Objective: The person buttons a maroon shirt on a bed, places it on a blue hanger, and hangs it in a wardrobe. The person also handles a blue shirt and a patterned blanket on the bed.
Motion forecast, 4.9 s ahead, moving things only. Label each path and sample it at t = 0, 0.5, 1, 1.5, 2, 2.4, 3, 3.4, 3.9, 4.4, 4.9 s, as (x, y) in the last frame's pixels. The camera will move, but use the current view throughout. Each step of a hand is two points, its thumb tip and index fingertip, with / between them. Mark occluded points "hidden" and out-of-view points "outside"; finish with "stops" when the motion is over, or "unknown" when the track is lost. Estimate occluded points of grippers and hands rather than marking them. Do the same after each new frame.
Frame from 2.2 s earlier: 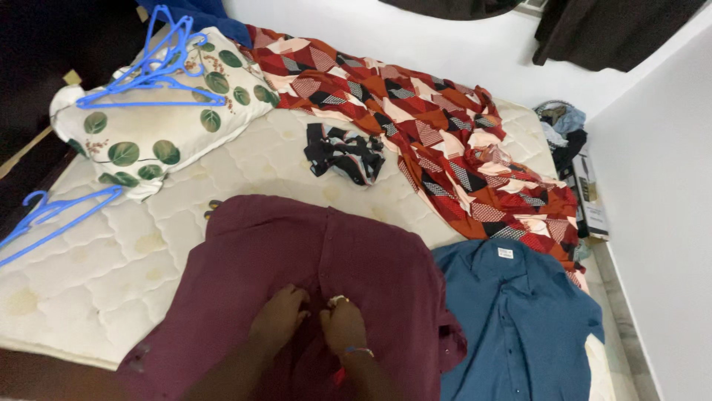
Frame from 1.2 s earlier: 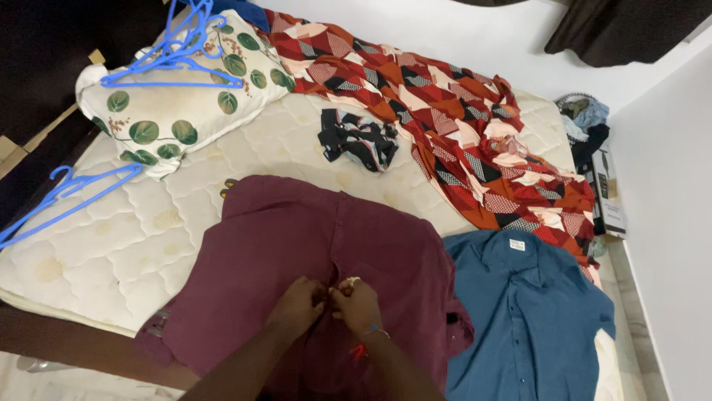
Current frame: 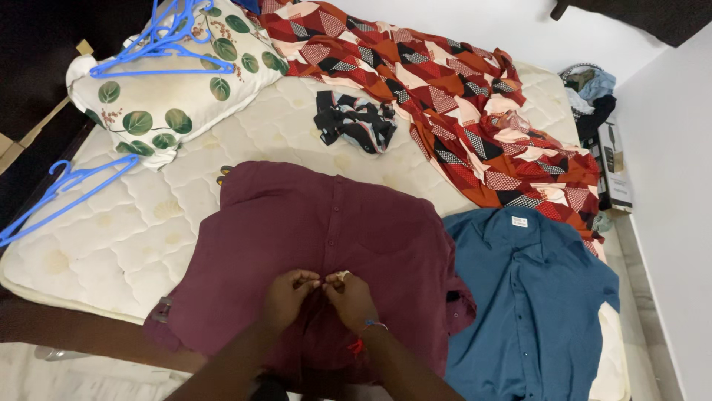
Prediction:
maroon button-up shirt: (317, 273) (317, 273) (320, 275) (320, 269) (320, 267) (322, 269) (325, 260) (326, 252) (327, 253) (327, 256) (325, 264)
left hand: (313, 281)/(317, 277) (313, 284)/(318, 279) (318, 280)/(321, 278) (318, 288)/(316, 279) (319, 291)/(310, 274) (323, 301)/(314, 274) (300, 276)/(294, 239) (306, 232)/(300, 202) (308, 260)/(318, 237) (329, 279)/(329, 267) (314, 271)/(313, 267)
right hand: (326, 286)/(327, 283) (326, 288)/(324, 288) (323, 290)/(326, 288) (327, 295)/(329, 292) (332, 290)/(332, 290) (342, 287)/(346, 282) (363, 268)/(370, 246) (367, 226)/(375, 207) (315, 268)/(330, 251) (335, 278)/(341, 266) (337, 278)/(340, 283)

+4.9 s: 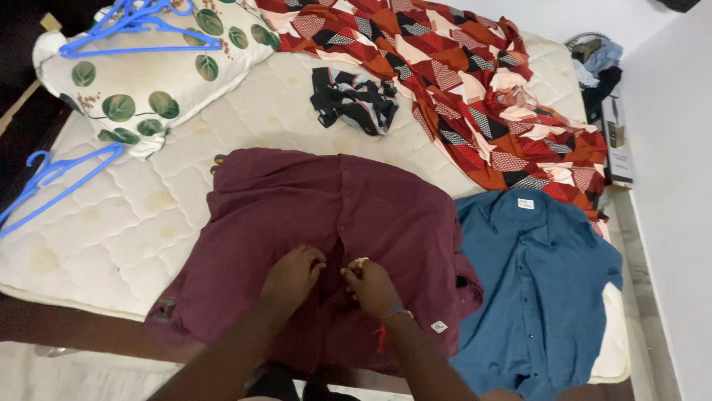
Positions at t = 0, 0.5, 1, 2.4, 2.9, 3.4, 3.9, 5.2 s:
maroon button-up shirt: (332, 256) (333, 253) (330, 251) (330, 253) (328, 251) (326, 264) (333, 241) (333, 244)
left hand: (321, 264)/(320, 260) (334, 266)/(336, 267) (334, 264)/(338, 264) (330, 266)/(331, 272) (331, 268)/(328, 264) (301, 297)/(293, 254) (310, 243)/(298, 211) (331, 288)/(332, 274)
right hand: (344, 271)/(348, 275) (349, 268)/(354, 269) (345, 268)/(349, 265) (334, 275)/(341, 274) (343, 263)/(345, 264) (363, 288)/(376, 260) (371, 235)/(383, 211) (349, 274)/(353, 270)

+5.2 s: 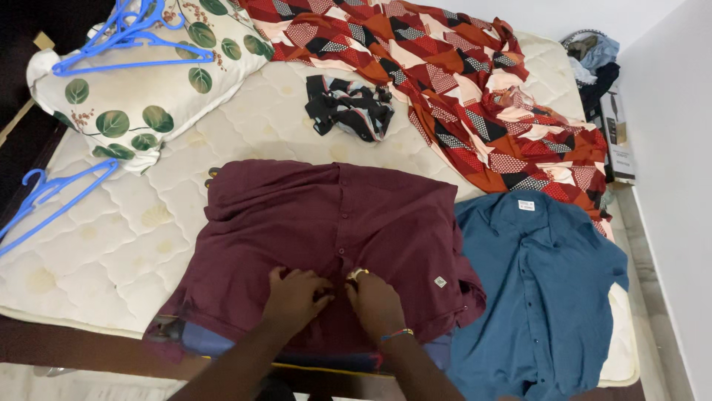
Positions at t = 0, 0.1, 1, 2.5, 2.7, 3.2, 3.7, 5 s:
left hand: (331, 299)/(332, 284) (330, 299)/(332, 284) (333, 284)/(334, 278) (332, 278)/(335, 277) (333, 279)/(336, 277) (337, 275)/(339, 278) (338, 278)/(338, 275) (320, 277)/(326, 247)
right hand: (348, 284)/(352, 279) (345, 290)/(350, 284) (345, 283)/(351, 279) (344, 288)/(344, 283) (348, 282)/(342, 283) (346, 286)/(349, 281) (339, 292)/(347, 290) (368, 269)/(362, 254)

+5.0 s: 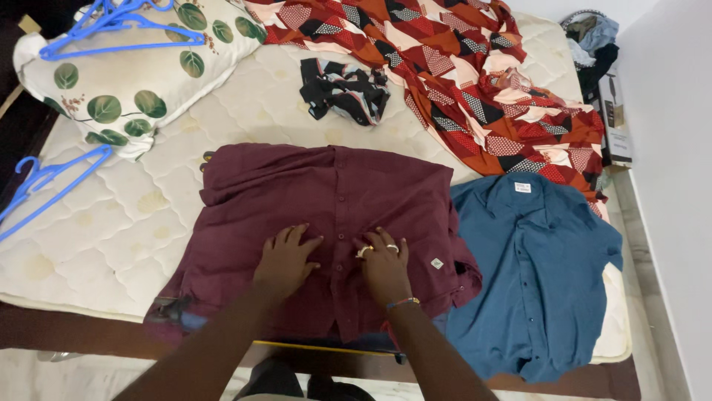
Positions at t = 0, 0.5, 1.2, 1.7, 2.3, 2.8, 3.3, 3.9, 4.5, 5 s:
maroon button-up shirt: (329, 242) (315, 258) (312, 261) (317, 267) (316, 276) (321, 280) (316, 263) (296, 204) (162, 165) outside
blue plastic hanger: hidden (324, 153) (333, 150) (340, 148) (353, 193) (346, 203) (331, 178) (293, 107) outside outside
left hand: (315, 263)/(320, 233) (281, 330)/(287, 331) (292, 263)/(302, 227) (300, 268)/(315, 254) (285, 307)/(285, 307) (312, 236)/(315, 224) (277, 211)/(295, 186) (238, 173)/(249, 121) (34, 118)/outside outside
right hand: (363, 254)/(357, 240) (342, 333)/(338, 327) (364, 263)/(351, 240) (351, 295)/(329, 276) (355, 325)/(352, 319) (372, 239)/(372, 207) (368, 218)/(356, 196) (346, 144)/(329, 125) (215, 91)/outside outside

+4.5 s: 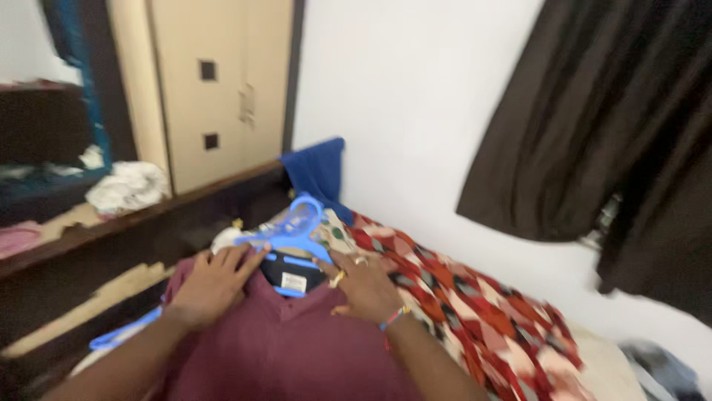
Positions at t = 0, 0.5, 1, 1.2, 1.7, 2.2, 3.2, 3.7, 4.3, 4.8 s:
maroon button-up shirt: (284, 345) (114, 301) outside outside outside outside outside outside outside outside
blue plastic hanger: (294, 239) (104, 175) outside outside outside outside outside outside outside outside
left hand: (239, 295)/(269, 245) (55, 249)/(33, 190) outside outside outside outside outside outside outside outside
right hand: (335, 312)/(316, 260) (174, 243)/(145, 179) outside outside outside outside outside outside outside outside

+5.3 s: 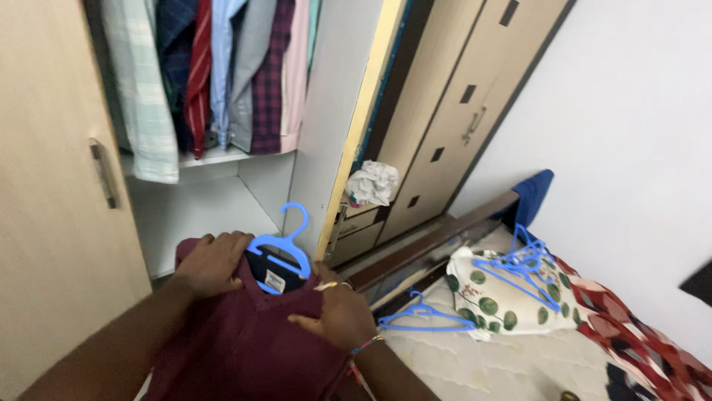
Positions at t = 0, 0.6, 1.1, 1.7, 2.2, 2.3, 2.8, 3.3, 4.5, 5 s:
maroon button-up shirt: (250, 345) (194, 367) (105, 391) (140, 349) (162, 349) (163, 356) (151, 396) outside outside (86, 189)
blue plastic hanger: (283, 244) (199, 253) (81, 274) (73, 265) (73, 256) (77, 257) (67, 292) outside outside outside
plain beige wardrobe door: (56, 200) (56, 200) (56, 200) outside outside outside outside outside hidden hidden
left hand: (241, 283)/(252, 235) (158, 312)/(154, 250) (28, 359)/(9, 299) (40, 358)/(4, 296) (45, 352)/(0, 288) (50, 351)/(3, 289) (28, 392)/outside outside outside outside
right hand: (294, 320)/(316, 264) (256, 319)/(243, 260) (168, 275)/(175, 263) (120, 198)/(150, 171) (114, 193)/(151, 202) (116, 192)/(153, 203) (71, 260)/(108, 251) (0, 307)/(36, 280) (93, 263)/(1, 216) (155, 91)/outside

